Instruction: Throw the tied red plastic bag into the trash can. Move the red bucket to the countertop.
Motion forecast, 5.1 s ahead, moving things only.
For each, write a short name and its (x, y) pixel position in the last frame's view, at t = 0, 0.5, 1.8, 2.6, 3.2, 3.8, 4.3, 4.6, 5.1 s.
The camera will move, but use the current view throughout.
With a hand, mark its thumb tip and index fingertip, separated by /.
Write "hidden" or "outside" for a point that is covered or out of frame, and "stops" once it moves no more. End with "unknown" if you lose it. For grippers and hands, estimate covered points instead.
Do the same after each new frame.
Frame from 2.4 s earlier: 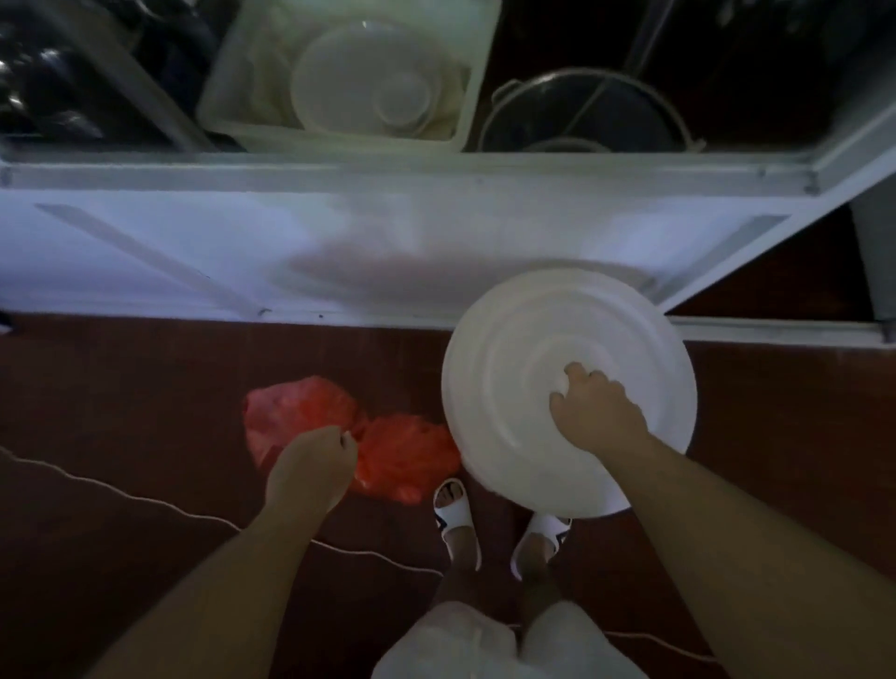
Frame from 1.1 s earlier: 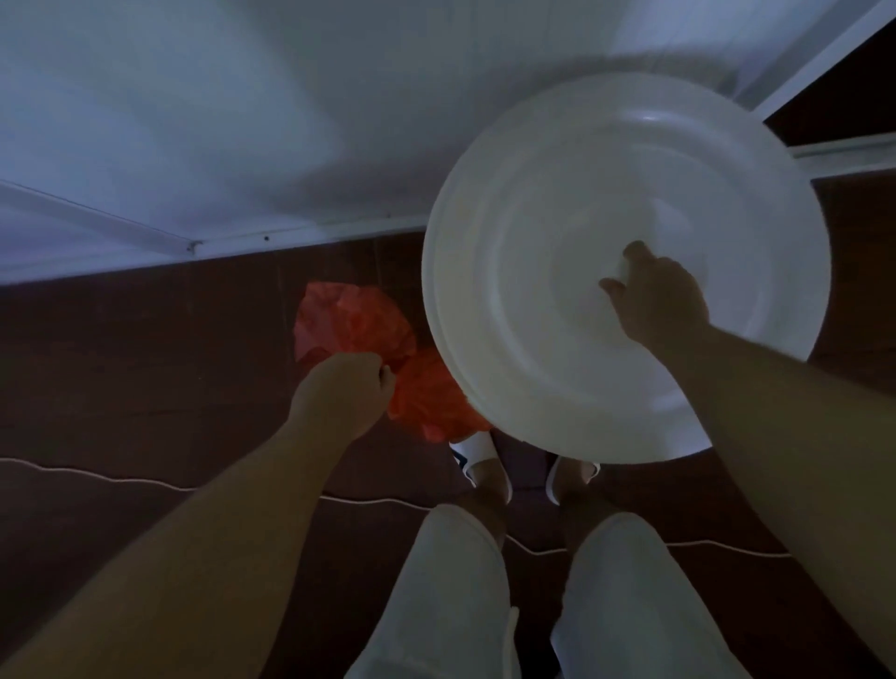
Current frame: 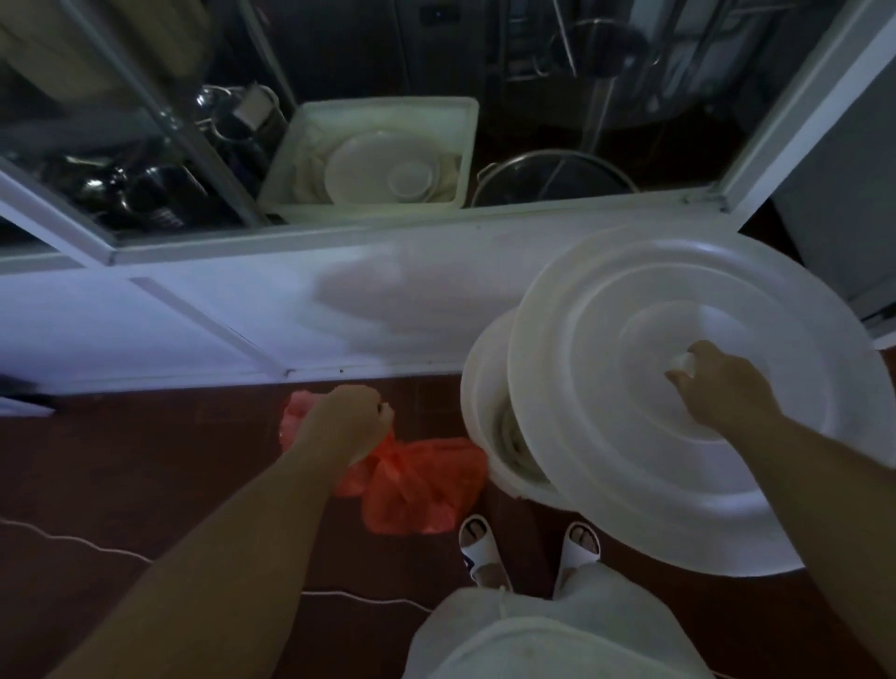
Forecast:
tied red plastic bag: (402, 472) (537, 441) (642, 355) hidden hidden hidden hidden hidden hidden
round white trash can lid: (700, 399) (825, 366) outside (654, 391) (572, 386) (570, 397) (570, 397) (570, 397) hidden
left hand: (384, 398)/(371, 408) (497, 340)/(484, 363) (618, 340)/(613, 337) (524, 371)/(506, 348) (503, 401)/(490, 377) (526, 388)/(513, 363) (643, 343)/(623, 314) (852, 308)/(815, 272) outside
right hand: (673, 371)/(694, 360) (791, 337)/(817, 325) outside (636, 379)/(654, 373) (561, 395)/(575, 387) (567, 381)/(585, 368) (684, 353)/(697, 345) outside outside

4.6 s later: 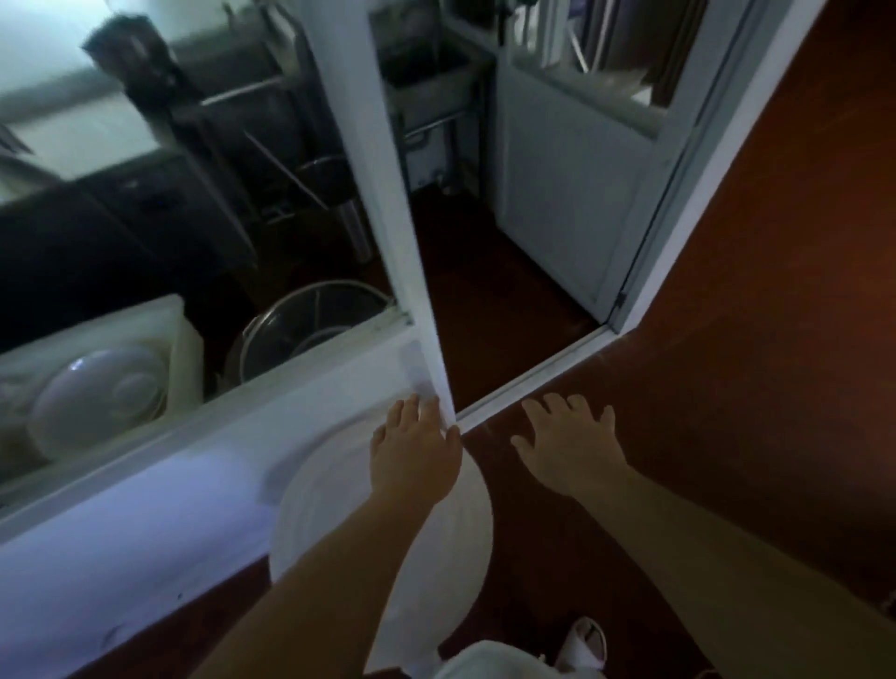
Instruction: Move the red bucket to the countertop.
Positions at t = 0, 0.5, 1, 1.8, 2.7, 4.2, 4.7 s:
left hand: (454, 422)/(432, 392) (815, 304)/(783, 271) outside outside outside outside unknown
right hand: (512, 432)/(526, 397) (875, 339)/(892, 317) outside outside outside outside unknown

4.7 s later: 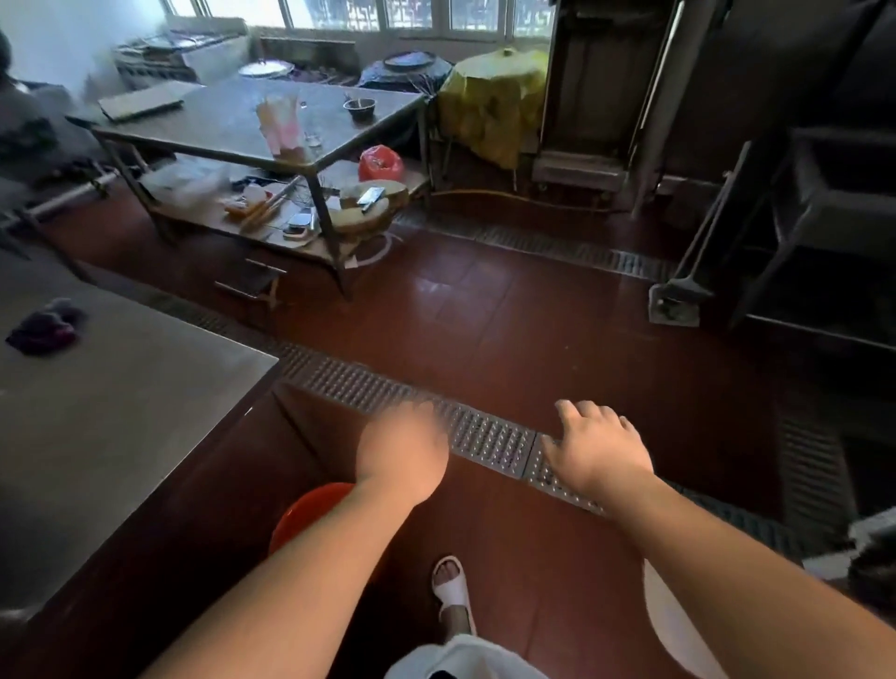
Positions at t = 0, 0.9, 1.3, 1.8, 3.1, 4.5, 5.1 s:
red plastic bucket: (312, 518) (312, 518) (312, 518) (312, 518) (330, 547) (326, 527) (163, 465)
left hand: (442, 429)/(428, 403) (371, 268)/(349, 265) (294, 316)/(275, 326) (228, 407)/(203, 429) (378, 540)/(385, 553) (390, 545)/(395, 535) (195, 568)/(214, 564)
right hand: (545, 435)/(559, 408) (410, 243)/(411, 234) (312, 279)/(305, 275) (241, 370)/(233, 371) (302, 504)/(295, 501) (257, 487)/(256, 489) (78, 377)/(100, 364)

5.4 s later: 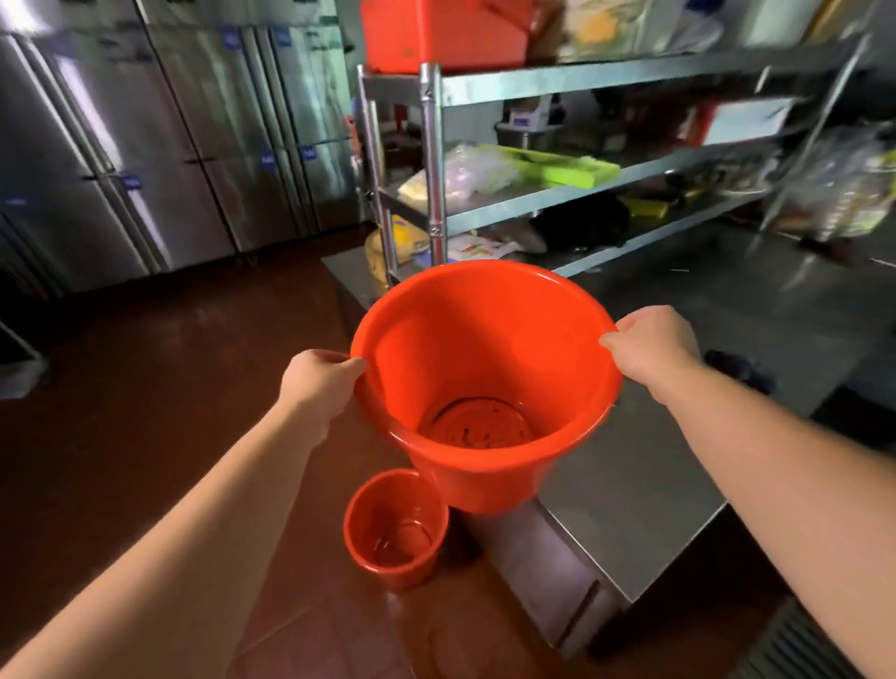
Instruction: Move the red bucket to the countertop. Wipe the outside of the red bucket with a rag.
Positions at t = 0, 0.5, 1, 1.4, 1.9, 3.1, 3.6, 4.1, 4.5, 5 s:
red plastic bucket: (484, 381) (889, 451) outside outside (750, 279) (718, 285) (721, 280) (729, 276) (732, 270) (736, 287)
dark purple and gray rag: (739, 372) (739, 372) (739, 372) (739, 372) (739, 372) (739, 372) (735, 375) (725, 388) (754, 347) (745, 307)
left hand: (364, 363)/(373, 361) (693, 356)/(676, 372) (891, 341)/(853, 354) (774, 283)/(770, 295) (646, 275)/(640, 287) (685, 327)/(680, 337) (739, 299)/(723, 292) (776, 291)/(758, 294) (744, 268)/(739, 273) (713, 247)/(707, 253)
right hand: (618, 345)/(624, 352) outside outside outside (813, 254)/(823, 260) (702, 259)/(693, 259) (737, 359)/(714, 351) (771, 398)/(743, 388) (757, 329)/(750, 327) (750, 294)/(745, 291)

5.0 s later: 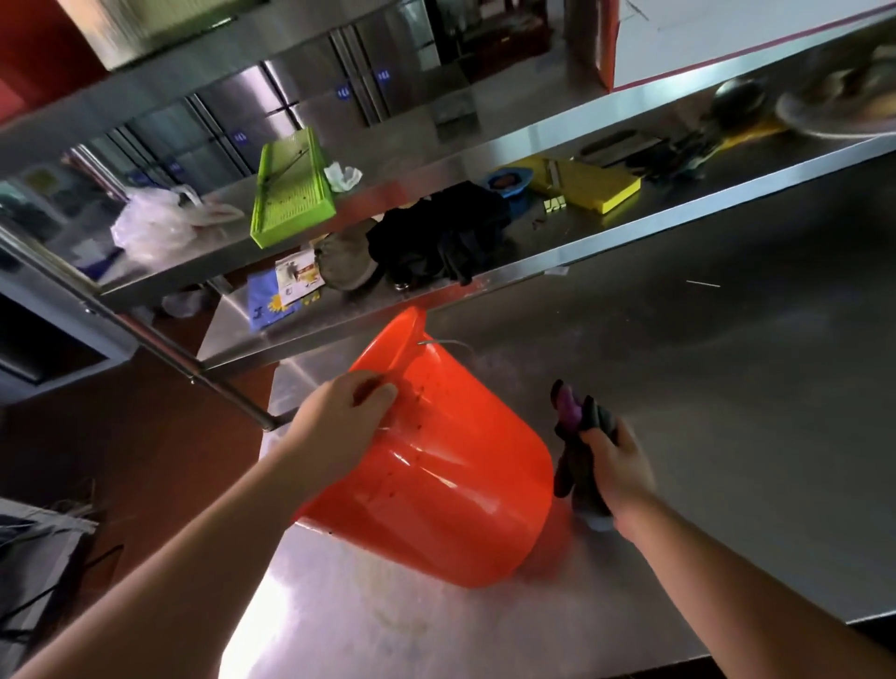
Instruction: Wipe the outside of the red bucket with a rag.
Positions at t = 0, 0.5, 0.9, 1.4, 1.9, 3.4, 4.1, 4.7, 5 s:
red plastic bucket: (427, 459) (383, 461) (361, 454) (360, 448) (390, 462) (420, 471) (423, 464) (422, 465) (443, 461)
dark purple and gray rag: (582, 451) (493, 433) (387, 395) (471, 432) (520, 432) (543, 434) (417, 417) (556, 440) (551, 410)
left hand: (389, 382)/(394, 387) (330, 375)/(343, 404) (331, 366)/(339, 388) (324, 352)/(339, 369) (345, 361)/(359, 378) (345, 350)/(359, 366) (345, 371)/(370, 372) (356, 360)/(363, 385) (374, 350)/(388, 349)
right hand: (587, 435)/(584, 426) (499, 396)/(488, 395) (374, 355)/(369, 367) (467, 437)/(473, 417) (527, 415)/(516, 412) (550, 416)/(554, 416) (392, 429)/(394, 417) (564, 422)/(564, 422) (548, 398)/(529, 395)

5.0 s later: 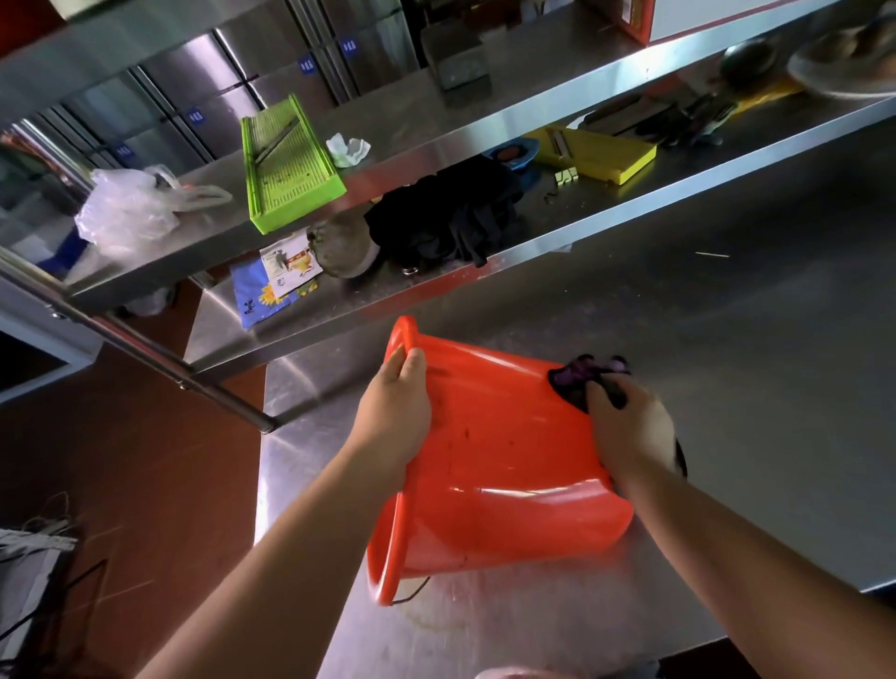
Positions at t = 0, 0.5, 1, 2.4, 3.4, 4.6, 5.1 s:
red plastic bucket: (493, 459) (503, 454) (502, 455) (495, 449) (488, 463) (479, 468) (471, 465)
dark purple and gray rag: (602, 396) (501, 408) (624, 416) (616, 416) (470, 413) (531, 412) (545, 449)
left hand: (413, 343)/(419, 340) (417, 336)/(441, 354) (413, 331)/(410, 348) (395, 336)/(394, 350) (392, 346)/(402, 358) (388, 353)/(412, 365) (375, 341)/(401, 370)
right hand: (595, 383)/(578, 381) (481, 427)/(478, 414) (629, 405)/(629, 405) (626, 408)/(626, 404) (435, 434)/(431, 422) (497, 405)/(498, 403) (533, 476)/(531, 465)

